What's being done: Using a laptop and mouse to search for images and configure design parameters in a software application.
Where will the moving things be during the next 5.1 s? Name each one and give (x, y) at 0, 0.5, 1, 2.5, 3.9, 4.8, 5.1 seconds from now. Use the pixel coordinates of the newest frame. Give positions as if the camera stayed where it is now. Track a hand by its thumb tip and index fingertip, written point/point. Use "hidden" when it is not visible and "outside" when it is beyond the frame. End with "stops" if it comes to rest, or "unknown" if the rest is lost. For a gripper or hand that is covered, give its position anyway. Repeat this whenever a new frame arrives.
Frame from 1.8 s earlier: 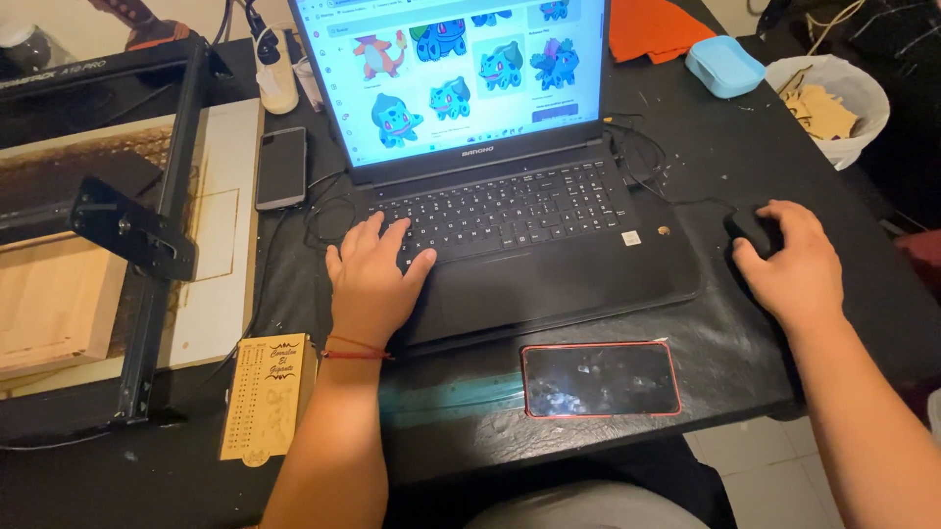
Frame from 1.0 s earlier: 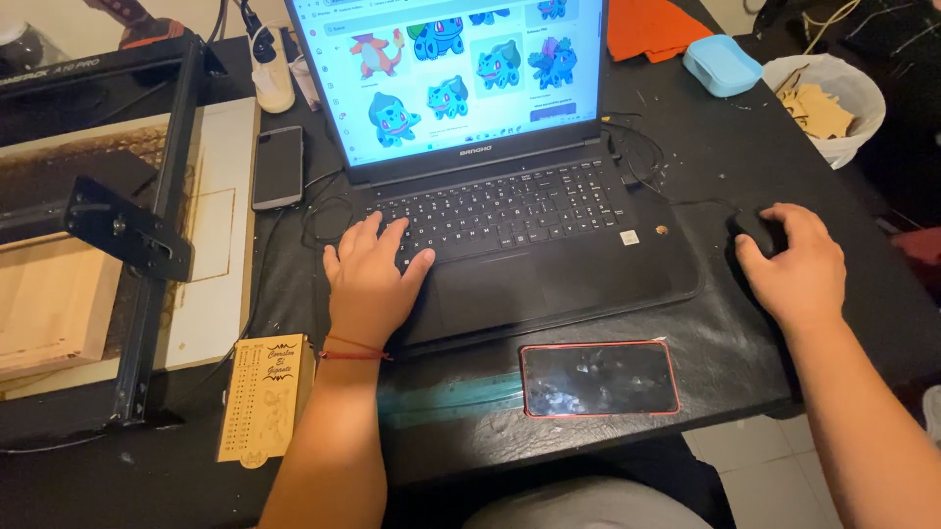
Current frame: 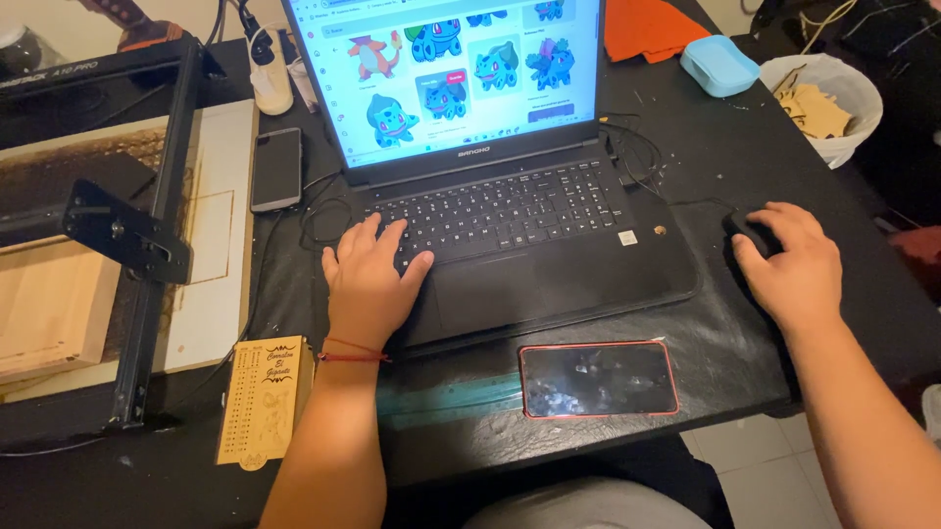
right hand: (741, 240)/(748, 222) (742, 240)/(752, 219) (748, 238)/(769, 213) (749, 239)/(767, 214) (742, 241)/(758, 216) (739, 241)/(754, 217) (737, 239)/(748, 209)

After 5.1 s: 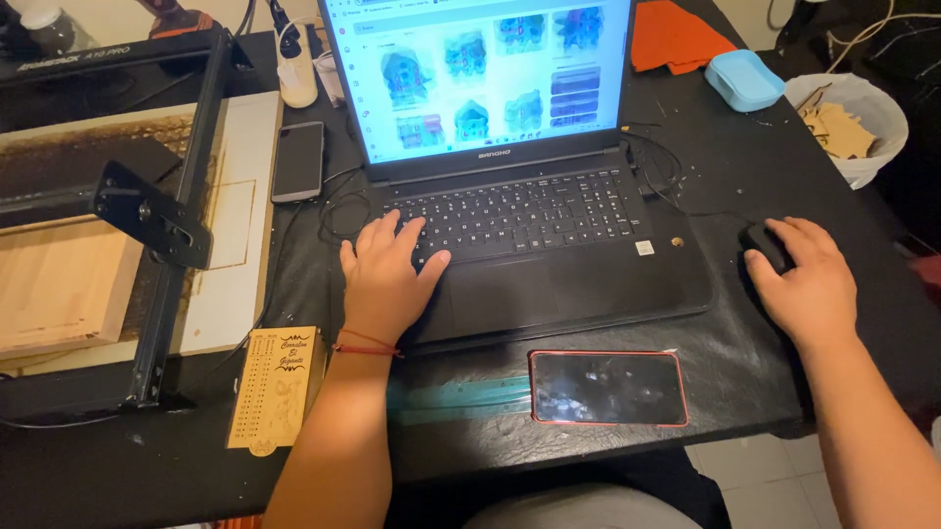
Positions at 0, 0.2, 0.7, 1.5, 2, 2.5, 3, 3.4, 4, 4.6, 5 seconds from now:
black wired computer mouse: (766, 247) (767, 247) (771, 245) (781, 246) (787, 246) (786, 245) (785, 244) (786, 245) (779, 245) (772, 244) (764, 244)
right hand: (755, 254)/(767, 225) (755, 259)/(772, 221) (758, 257)/(783, 227) (766, 255)/(790, 222) (770, 253)/(796, 225) (770, 251)/(792, 226) (771, 252)/(798, 230) (770, 252)/(798, 227) (765, 256)/(790, 226) (757, 254)/(781, 224) (750, 253)/(761, 227)

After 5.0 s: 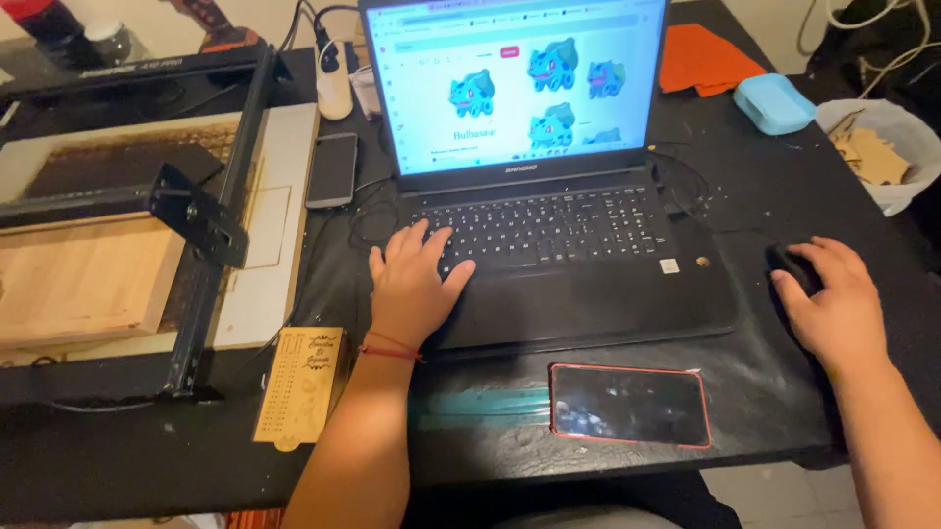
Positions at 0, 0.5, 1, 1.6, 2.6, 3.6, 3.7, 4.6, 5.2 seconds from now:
black wired computer mouse: (794, 267) (795, 266) (808, 266) (811, 271) (813, 272) (803, 270) (801, 271) (810, 273) (808, 266)
right hand: (779, 275)/(791, 250) (782, 277)/(793, 246) (794, 277)/(816, 246) (796, 277)/(818, 251) (796, 279)/(822, 253) (790, 280)/(810, 251) (789, 283)/(808, 253) (798, 282)/(824, 257) (793, 277)/(820, 252)

